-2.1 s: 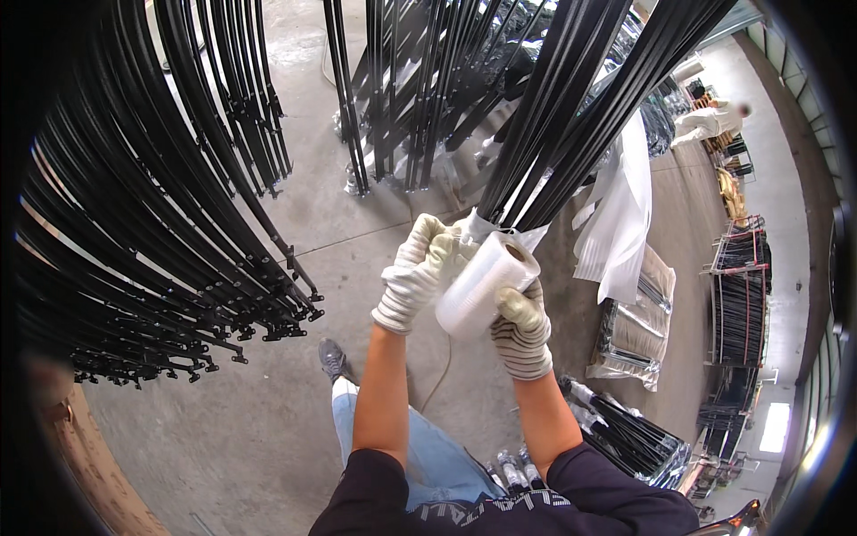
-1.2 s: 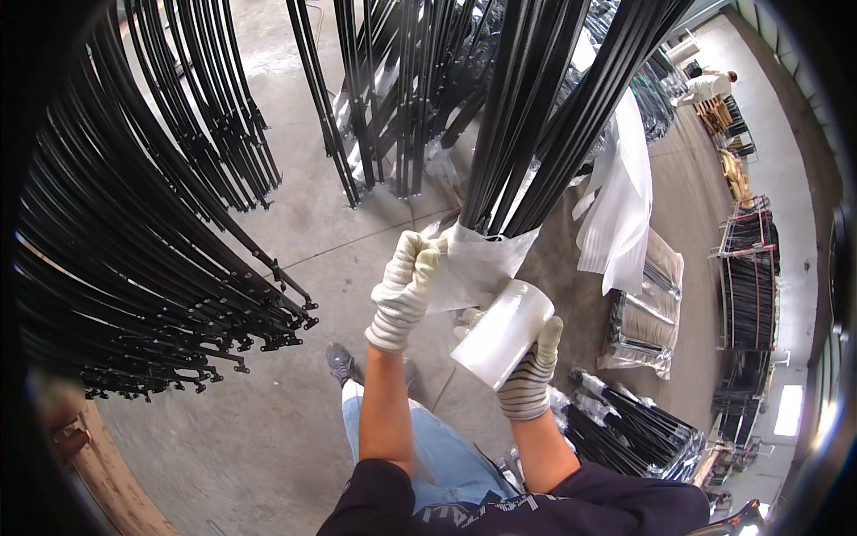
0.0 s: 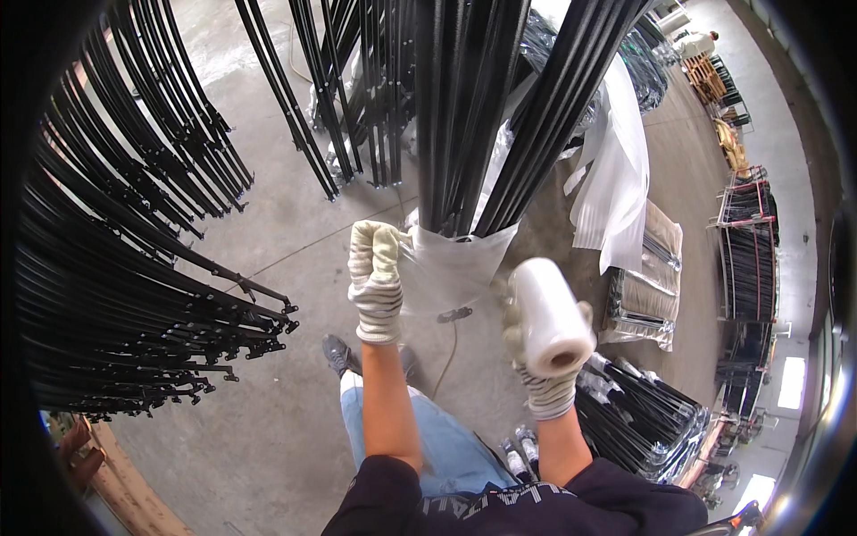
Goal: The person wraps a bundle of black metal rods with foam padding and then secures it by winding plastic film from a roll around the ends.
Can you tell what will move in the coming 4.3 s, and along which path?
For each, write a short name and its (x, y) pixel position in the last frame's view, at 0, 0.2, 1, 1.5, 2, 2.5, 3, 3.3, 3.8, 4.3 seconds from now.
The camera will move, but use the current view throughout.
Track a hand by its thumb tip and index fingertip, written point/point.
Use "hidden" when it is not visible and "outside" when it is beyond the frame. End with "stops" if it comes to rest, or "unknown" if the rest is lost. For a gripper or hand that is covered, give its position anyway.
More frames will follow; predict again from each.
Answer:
roll of clear plastic film: (549, 316) (580, 250) (429, 158) (460, 164) (442, 169) (381, 220) (479, 294) (493, 223) (519, 259) (451, 254)
bundle of black metal rods with foam padding: (482, 174) (487, 172) (501, 161) (533, 177) (517, 183) (525, 172) (511, 158) (471, 124) (441, 163) (416, 232)
left hand: (385, 228)/(391, 238) (398, 209)/(404, 216) (437, 186)/(429, 161) (464, 194)/(465, 163) (440, 186)/(453, 156) (354, 236)/(395, 195) (467, 338)/(477, 236) (503, 262)/(482, 182) (431, 264)/(430, 219) (423, 347)/(432, 301)
right hand: (586, 303)/(533, 280) (592, 258)/(555, 237) (492, 171)/(477, 182) (455, 230)/(587, 198) (447, 222)/(528, 196) (449, 201)/(525, 180) (447, 195)/(513, 175) (543, 212)/(518, 180) (537, 263)/(512, 211) (476, 266)/(469, 206)

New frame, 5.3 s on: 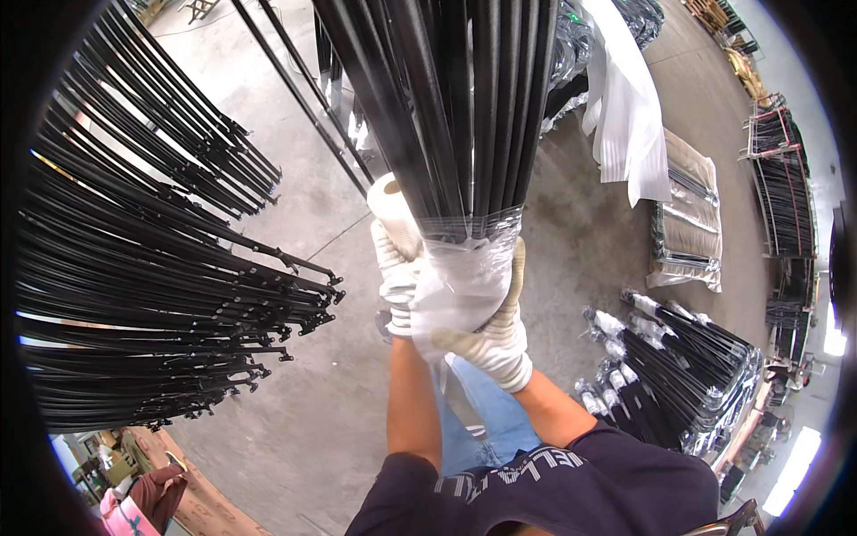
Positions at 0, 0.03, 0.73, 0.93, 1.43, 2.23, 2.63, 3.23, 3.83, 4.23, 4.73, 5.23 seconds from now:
roll of clear plastic film: (394, 212) (395, 211) (396, 273) (508, 279) (490, 240) hidden hidden hidden hidden (467, 331) (499, 288) (470, 305)
bundle of black metal rods with foam padding: (462, 174) (466, 174) (473, 153) (440, 138) (401, 122) (401, 122) (362, 172) (388, 178) (436, 190) (420, 158) (419, 145) (433, 187)
left hand: (414, 243)/(391, 217) (417, 242)/(393, 217) (412, 289)/(389, 264) (510, 311)/(470, 250) (438, 245)/(401, 204) (385, 254)/(395, 236) (382, 225)/(397, 209) (392, 224)/(408, 220) (384, 241)/(398, 231) (484, 360)/(467, 288) (480, 315)/(465, 280) (440, 275)/(436, 258)
right hand: (452, 313)/(517, 238) (437, 323)/(522, 244) (450, 257)/(496, 227) (449, 285)/(481, 234) (485, 251)/(496, 203) (435, 212)/(402, 166) (412, 197)/(400, 170) (433, 280)/(464, 239) (462, 300)/(475, 261) (451, 258)/(457, 235) (478, 319)/(480, 267) (455, 238)/(447, 220)

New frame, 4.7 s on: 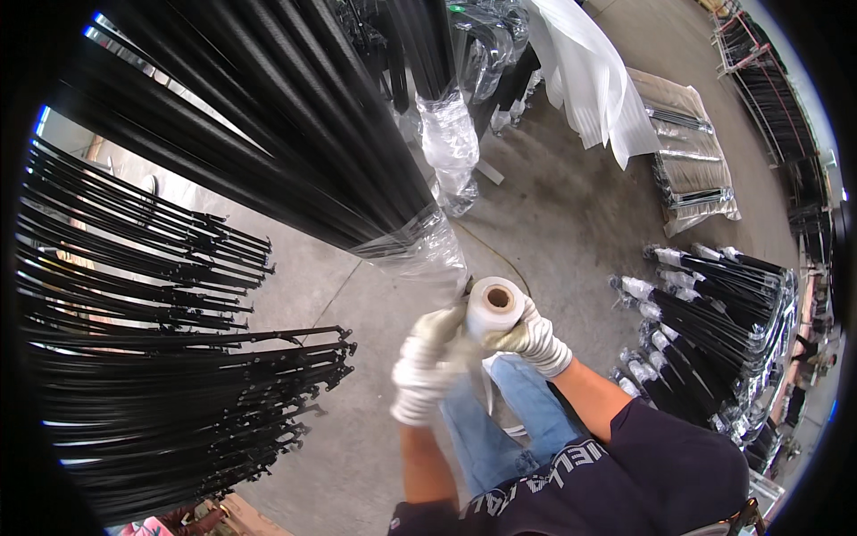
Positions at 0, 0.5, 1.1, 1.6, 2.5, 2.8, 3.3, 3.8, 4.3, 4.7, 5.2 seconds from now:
roll of clear plastic film: (493, 308) (469, 331) (442, 356) (543, 347) (547, 347) (544, 348) (441, 288) (430, 301) (503, 379) (530, 380) (552, 383)
bundle of black metal rods with foam padding: (368, 194) (401, 226) (422, 174) (422, 174) (504, 144) (427, 255) (427, 255) (427, 255) (427, 255) (427, 255) (439, 266)
left hand: (476, 343)/(453, 313) (437, 305)/(429, 290) (468, 354)/(422, 346) (474, 334)/(463, 312) (472, 296)/(478, 294) (459, 312)/(458, 297) (451, 315)/(423, 309) (452, 292)/(412, 296) (520, 377)/(484, 354) (533, 390)/(501, 359) (451, 325)/(463, 296)
right hand: (477, 346)/(471, 290) (445, 261)/(433, 245) (498, 319)/(488, 301) (542, 373)/(545, 318) (548, 372)/(547, 316) (543, 378)/(547, 315) (473, 288)/(468, 254) (471, 351)/(480, 310) (498, 334)/(510, 289) (522, 415)/(531, 342) (557, 409)/(554, 350)

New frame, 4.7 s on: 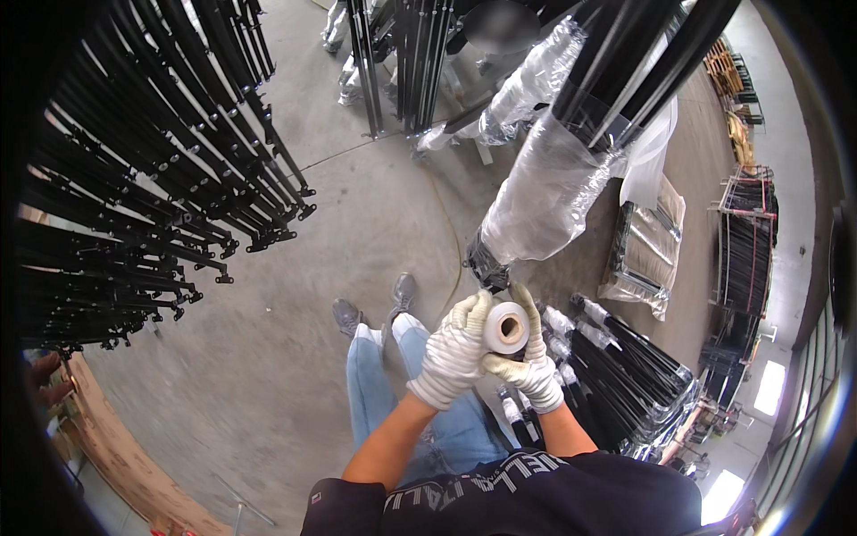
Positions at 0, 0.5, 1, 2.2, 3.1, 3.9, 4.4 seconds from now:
roll of clear plastic film: (506, 330) (525, 343) hidden (455, 330) (464, 216) (417, 244) (398, 299)
bundle of black metal rods with foam padding: (592, 114) (543, 118) (502, 137) (393, 65) (393, 65) outside (405, 29)
left hand: (498, 345)/(487, 292) (465, 224)/(478, 208) (453, 269)/(451, 240) (443, 349)/(435, 336) (486, 293)/(467, 219) (411, 249)/(419, 256) (403, 305)/(388, 285)
right hand: (487, 366)/(521, 290) (525, 371)/(533, 311) (434, 237)/(435, 214) (495, 299)/(499, 271) (455, 227)/(428, 190) (473, 289)/(496, 262) (444, 269)/(446, 272)

